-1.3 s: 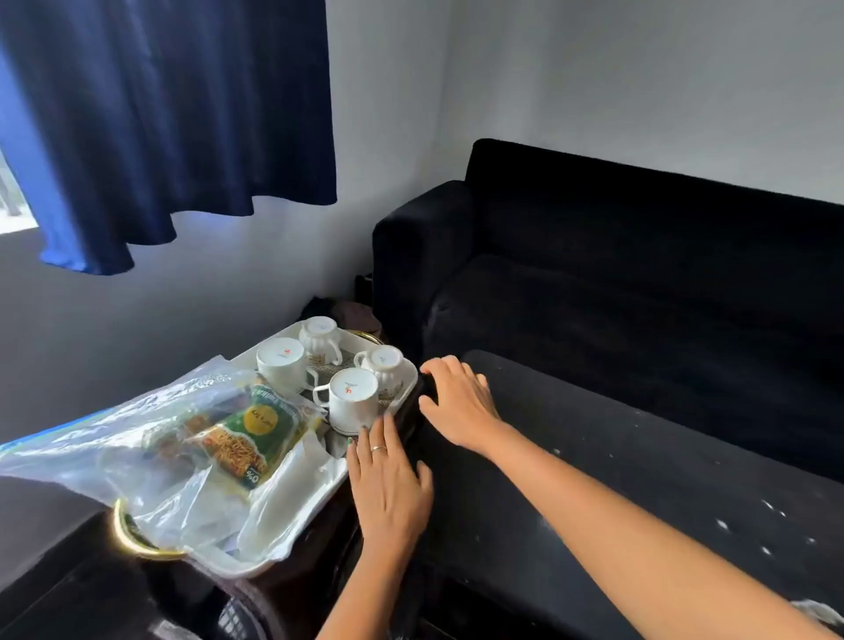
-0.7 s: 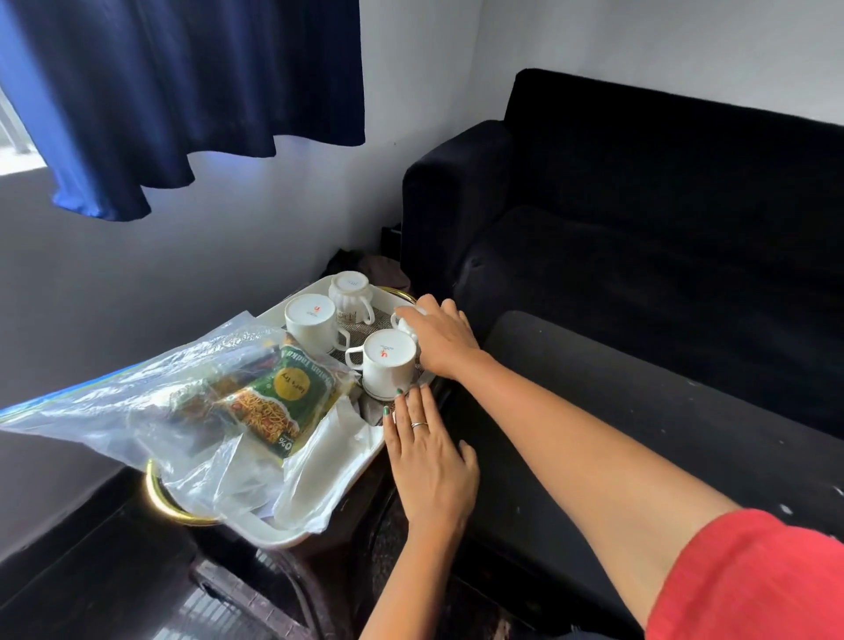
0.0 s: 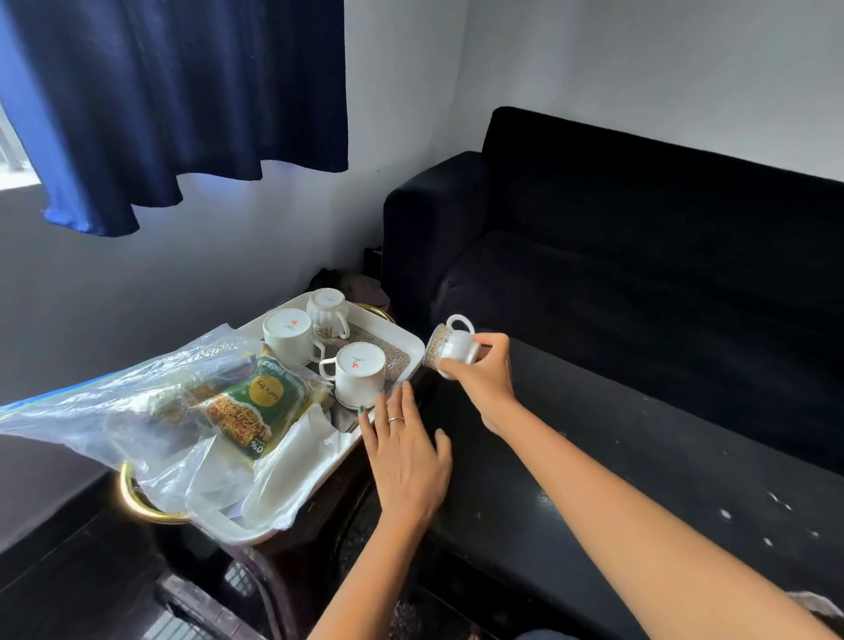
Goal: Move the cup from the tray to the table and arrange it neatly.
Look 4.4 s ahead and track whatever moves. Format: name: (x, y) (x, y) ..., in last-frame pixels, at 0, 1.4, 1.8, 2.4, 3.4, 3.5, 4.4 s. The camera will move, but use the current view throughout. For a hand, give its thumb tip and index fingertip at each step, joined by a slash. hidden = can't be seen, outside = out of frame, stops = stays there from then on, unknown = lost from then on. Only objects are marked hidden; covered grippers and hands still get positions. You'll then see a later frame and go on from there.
small white gold-patterned teacup: (451, 347) (587, 502) (594, 515) (589, 511) (586, 520) stops
left hand: (438, 422)/(399, 376) (586, 565)/(558, 482) (592, 593)/(577, 504) (582, 566)/(571, 507) (416, 383)/(370, 339) (418, 386)/(369, 342) (412, 395)/(378, 353)
right hand: (437, 365)/(471, 340) (588, 523)/(595, 483) (600, 529)/(606, 495) (617, 509)/(624, 496) (391, 337)/(395, 316) (374, 330)/(379, 311) (322, 318)/(325, 293)

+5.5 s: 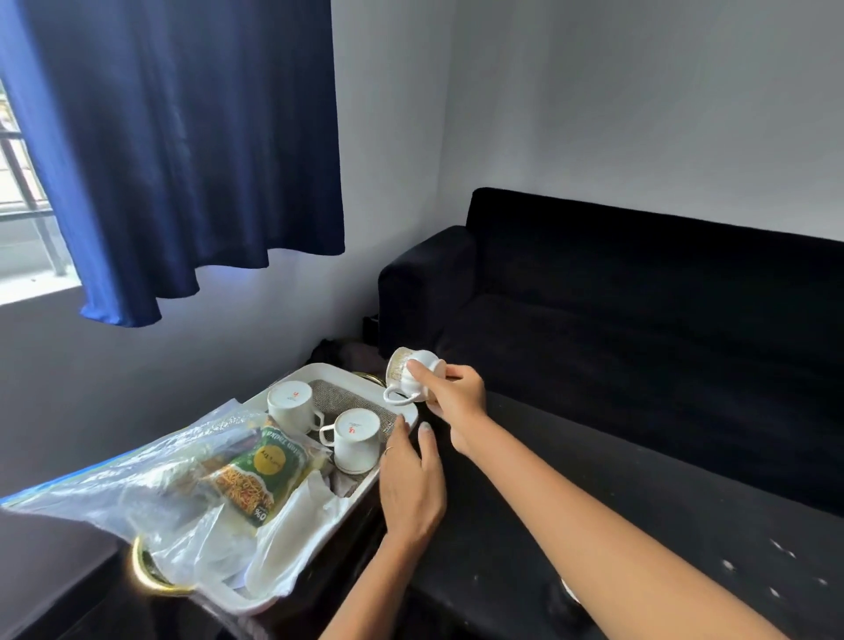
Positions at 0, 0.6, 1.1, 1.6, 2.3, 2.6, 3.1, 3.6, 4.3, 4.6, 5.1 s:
small white gold-patterned teacup: (570, 589) (570, 589) (570, 589) (570, 589) (588, 566) stops
small white gold-patterned teacup: (413, 373) (573, 429) (654, 493) (702, 541) (695, 611) (696, 617) stops
plain white mug: (356, 439) (356, 439) (356, 439) (356, 439) (356, 439) (356, 439) (356, 439) (356, 439) (352, 438) (361, 436) (408, 424)
left hand: (424, 425)/(408, 406) (588, 452)/(587, 439) (694, 527)/(627, 479) (719, 583)/(662, 509) (611, 591)/(574, 530) (608, 587)/(575, 528) (577, 530)/(547, 480) (402, 455)/(368, 432) (381, 494)/(353, 453) (386, 480)/(355, 449) (391, 435)/(412, 441)
right hand: (409, 365)/(425, 373) (600, 409)/(555, 429) (679, 450)/(654, 463) (670, 551)/(679, 505) (675, 630)/(683, 567) (672, 632)/(686, 570) (661, 539)/(664, 505) (457, 443)/(461, 405) (353, 457)/(354, 407) (350, 453)/(372, 401) (395, 437)/(434, 412)

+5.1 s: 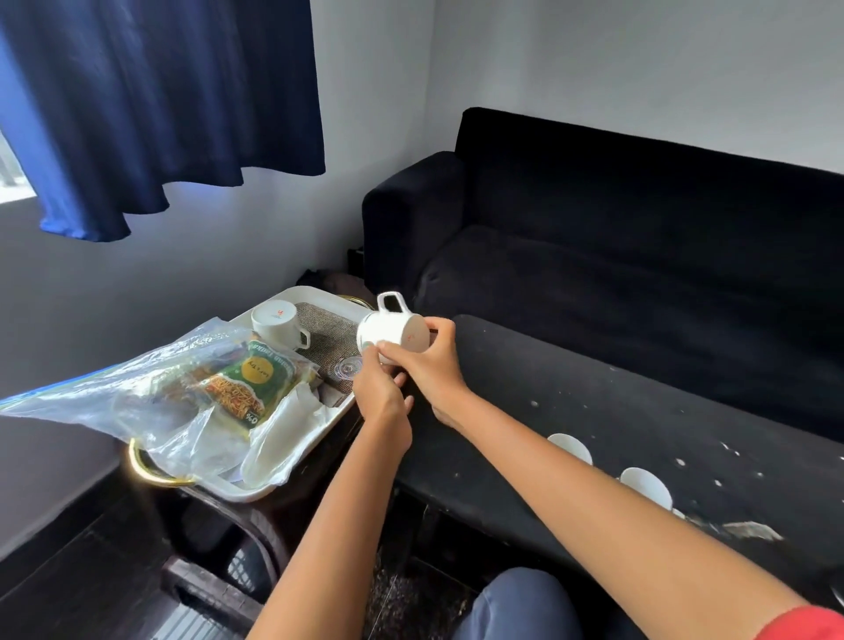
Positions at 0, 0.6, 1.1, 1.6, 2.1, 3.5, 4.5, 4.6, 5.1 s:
plain white mug: (392, 335) (527, 417) (578, 483) (560, 506) (558, 503) (551, 498) stops
plain white mug: (277, 325) (277, 325) (277, 325) (277, 325) (277, 325) (277, 325) (264, 331) (274, 330) (358, 325)
left hand: (375, 345)/(396, 350) (540, 408)/(533, 397) (591, 496)/(579, 450) (568, 519)/(553, 470) (557, 520)/(546, 485) (403, 381)/(373, 352) (384, 421)/(355, 377) (385, 421)/(352, 374) (390, 430)/(351, 374)
right hand: (379, 346)/(418, 325) (511, 453)/(536, 419) (567, 523)/(585, 458) (551, 539)/(562, 476) (553, 535)/(563, 477) (420, 353)/(415, 336) (271, 330)/(246, 315) (297, 330)/(260, 320) (350, 347)/(364, 300)

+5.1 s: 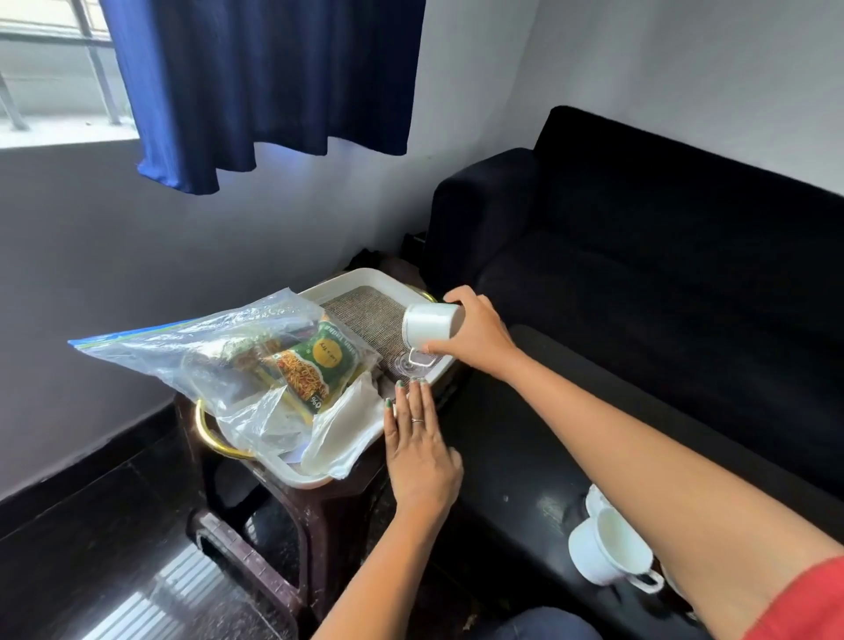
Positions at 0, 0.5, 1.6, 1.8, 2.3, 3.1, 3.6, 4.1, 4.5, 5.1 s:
small white gold-patterned teacup: (597, 500) (597, 500) (597, 500) (597, 500) (597, 500) (597, 500) (614, 478) (623, 441) (639, 419) (645, 413)
plain white mug: (433, 326) (557, 398) (705, 629) (695, 621) (702, 621) (701, 630) stops
left hand: (448, 441)/(418, 375) (543, 425)/(531, 400) (641, 587)/(612, 512) (642, 585)/(616, 522) (613, 585)/(612, 527) (600, 483)/(604, 489) (605, 459)/(616, 472) (620, 432)/(608, 443) (634, 414)/(620, 429) (619, 402)/(601, 407)
right hand: (422, 348)/(443, 300) (544, 416)/(574, 385) outside/(746, 624) outside/(737, 621) (669, 633)/(744, 610) (645, 524)/(656, 501) (656, 500)/(655, 473) (654, 475)/(657, 438) (650, 459)/(669, 415) (654, 439)/(687, 412)

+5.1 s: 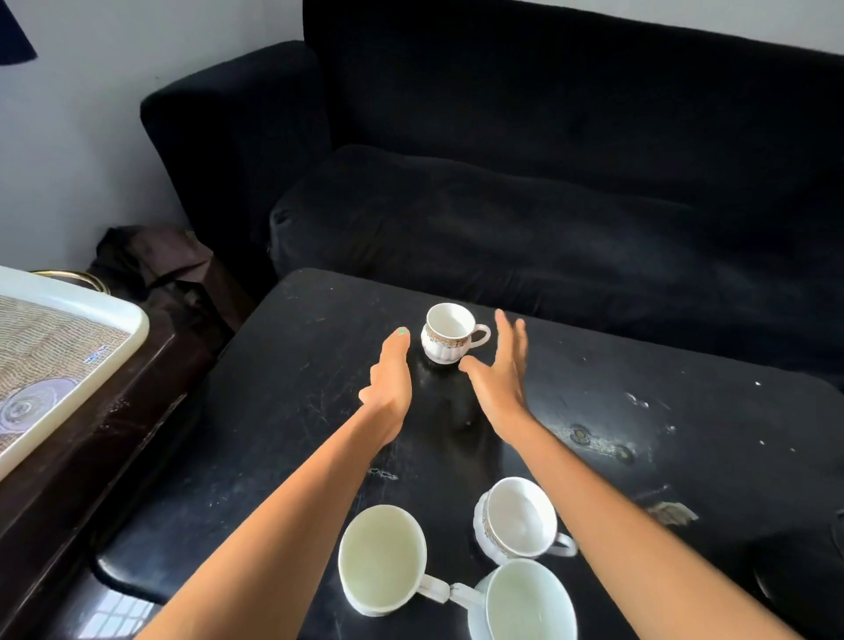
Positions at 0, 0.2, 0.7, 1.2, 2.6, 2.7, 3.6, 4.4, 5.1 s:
small white gold-patterned teacup: (516, 520) (516, 520) (516, 520) (516, 520) (516, 520) (516, 520) (520, 501) (510, 392) (499, 346)
left hand: (408, 332)/(405, 341) (420, 327)/(421, 336) (411, 374)/(431, 339) (412, 374)/(424, 329) (394, 445)/(409, 444) (389, 459)/(405, 459) (481, 504)/(496, 505) (485, 418)/(474, 375) (448, 358)/(417, 336)
right hand: (464, 361)/(495, 313) (475, 373)/(486, 336) (427, 344)/(466, 329) (440, 346)/(458, 325) (547, 474)/(537, 463) (557, 503)/(549, 501) (551, 513)/(537, 510) (533, 397)/(527, 399) (529, 350)/(523, 355)

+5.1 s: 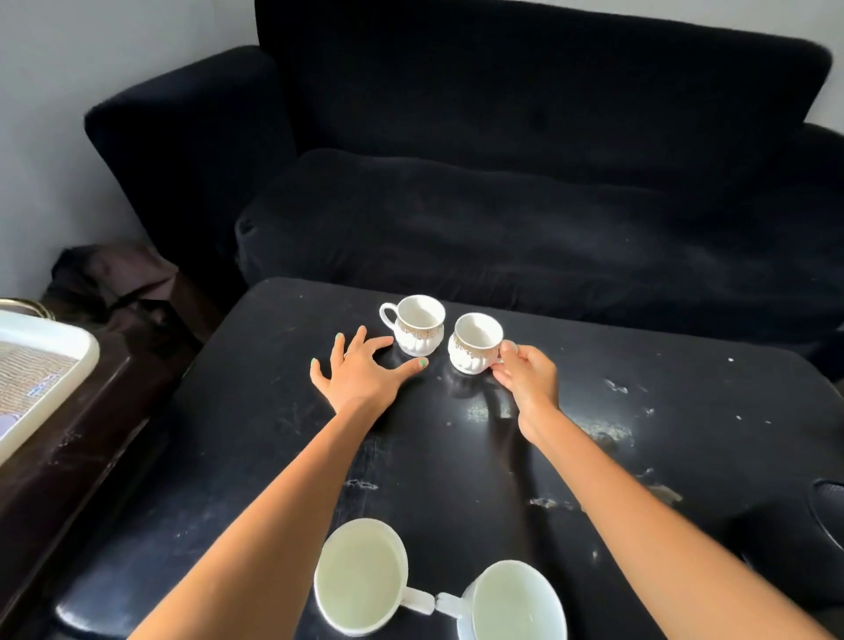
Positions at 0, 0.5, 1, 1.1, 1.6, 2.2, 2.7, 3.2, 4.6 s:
plain white mug: (361, 575) (361, 575) (361, 575) (361, 575) (361, 575) (361, 575) (352, 574) (355, 562) (378, 505)
left hand: (424, 360)/(391, 339) (417, 354)/(399, 343) (401, 362)/(392, 349) (390, 365)/(385, 354) (305, 483)/(326, 469) outside/(323, 548) outside/(330, 565) (367, 628)/(329, 524) (361, 565)/(302, 518)
right hand: (505, 345)/(499, 350) (503, 334)/(497, 337) (503, 337)/(514, 338) (511, 359)/(522, 356) (540, 495)/(531, 479) (392, 624)/(389, 554) (313, 619)/(373, 524) (399, 569)/(313, 529) (374, 560)/(421, 443)

